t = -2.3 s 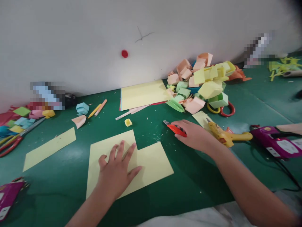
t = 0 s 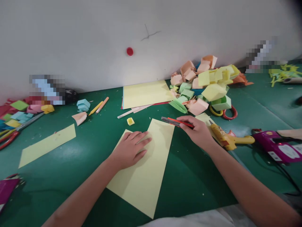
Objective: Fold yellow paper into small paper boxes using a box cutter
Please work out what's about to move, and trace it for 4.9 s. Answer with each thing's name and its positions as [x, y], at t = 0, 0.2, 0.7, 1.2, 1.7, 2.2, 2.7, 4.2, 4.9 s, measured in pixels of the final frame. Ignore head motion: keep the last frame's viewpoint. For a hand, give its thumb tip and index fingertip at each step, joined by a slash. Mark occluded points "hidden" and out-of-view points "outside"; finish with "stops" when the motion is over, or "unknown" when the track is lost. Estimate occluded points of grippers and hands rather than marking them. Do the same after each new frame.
L-shaped yellow paper sheet: [140, 168] [137, 169] [133, 168] [131, 169] [129, 167] [136, 166] [138, 166] [139, 154] [137, 158]
red box cutter: [180, 123] [182, 123] [177, 126] [177, 127] [179, 130] stops
left hand: [145, 150]/[152, 140] [143, 152]/[150, 146] [135, 148]/[132, 132] [134, 149]/[130, 130] [123, 143]/[123, 128] [140, 173]/[146, 164] [152, 177]/[151, 163] [144, 164]/[148, 149] [126, 156]/[130, 144]
right hand: [182, 124]/[177, 120] [183, 123]/[177, 121] [180, 131]/[172, 130] [179, 139]/[169, 134] [174, 141]/[168, 138] [173, 141]/[168, 138] [172, 143]/[165, 139] unknown

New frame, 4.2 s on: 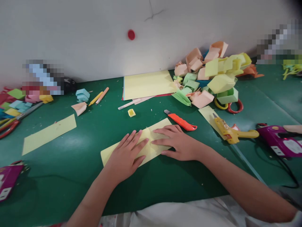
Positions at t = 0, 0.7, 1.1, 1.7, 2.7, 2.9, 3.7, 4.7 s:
L-shaped yellow paper sheet: [140, 145] [137, 149] [137, 150] [139, 148] [137, 145] [136, 144] [134, 147] [127, 144]
left hand: [144, 155]/[148, 140] [126, 147]/[130, 135] [125, 149]/[126, 137] [135, 160]/[135, 137] [147, 152]/[152, 136] [139, 152]/[146, 136] [138, 151]/[143, 141] [153, 165]/[156, 159]

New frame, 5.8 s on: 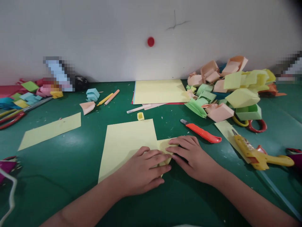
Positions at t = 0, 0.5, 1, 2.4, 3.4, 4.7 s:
L-shaped yellow paper sheet: [130, 151] [130, 149] [130, 148] [130, 148] [130, 146] [132, 143]
left hand: [164, 180]/[170, 168] [162, 175]/[168, 163] [161, 175]/[168, 162] [159, 176]/[169, 166] [159, 174]/[164, 165] [148, 158]/[150, 157]
right hand: [175, 154]/[167, 152] [176, 156]/[164, 150] [176, 163]/[164, 148] [177, 156]/[171, 134] [179, 165]/[179, 166] [181, 148]/[179, 151]

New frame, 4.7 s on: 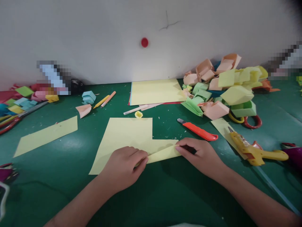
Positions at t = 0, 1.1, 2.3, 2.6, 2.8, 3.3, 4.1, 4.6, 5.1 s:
L-shaped yellow paper sheet: [129, 145] [128, 152] [126, 151] stops
left hand: [146, 159]/[148, 158] [162, 194]/[173, 174] [157, 176]/[164, 157] [157, 174]/[167, 158] [157, 174]/[167, 157] [158, 176]/[167, 160] stops
right hand: [178, 148]/[176, 151] [168, 152]/[164, 147] [175, 166]/[163, 155] [177, 167]/[164, 155] [176, 167]/[163, 154] [177, 167]/[163, 156] [176, 168]/[162, 154] stops

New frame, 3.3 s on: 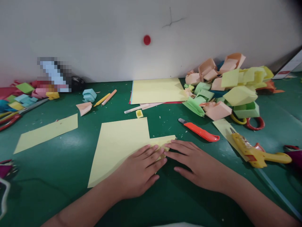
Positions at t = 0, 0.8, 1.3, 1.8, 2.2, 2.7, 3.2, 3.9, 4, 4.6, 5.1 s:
left hand: [157, 176]/[167, 160] [157, 173]/[167, 158] [158, 173]/[166, 159] [158, 174]/[166, 160] [158, 173]/[165, 159] [158, 173]/[166, 160] [156, 172]/[166, 159] [155, 170]/[164, 158] [155, 172]/[164, 158] [157, 175]/[167, 158] [163, 184]/[165, 158]
right hand: [178, 168]/[164, 155] [176, 168]/[162, 154] [176, 169]/[162, 153] [176, 168]/[162, 153] [176, 169]/[162, 152] [176, 168]/[162, 153] [176, 169]/[161, 151] [173, 169]/[159, 150] [173, 169]/[160, 150] stops

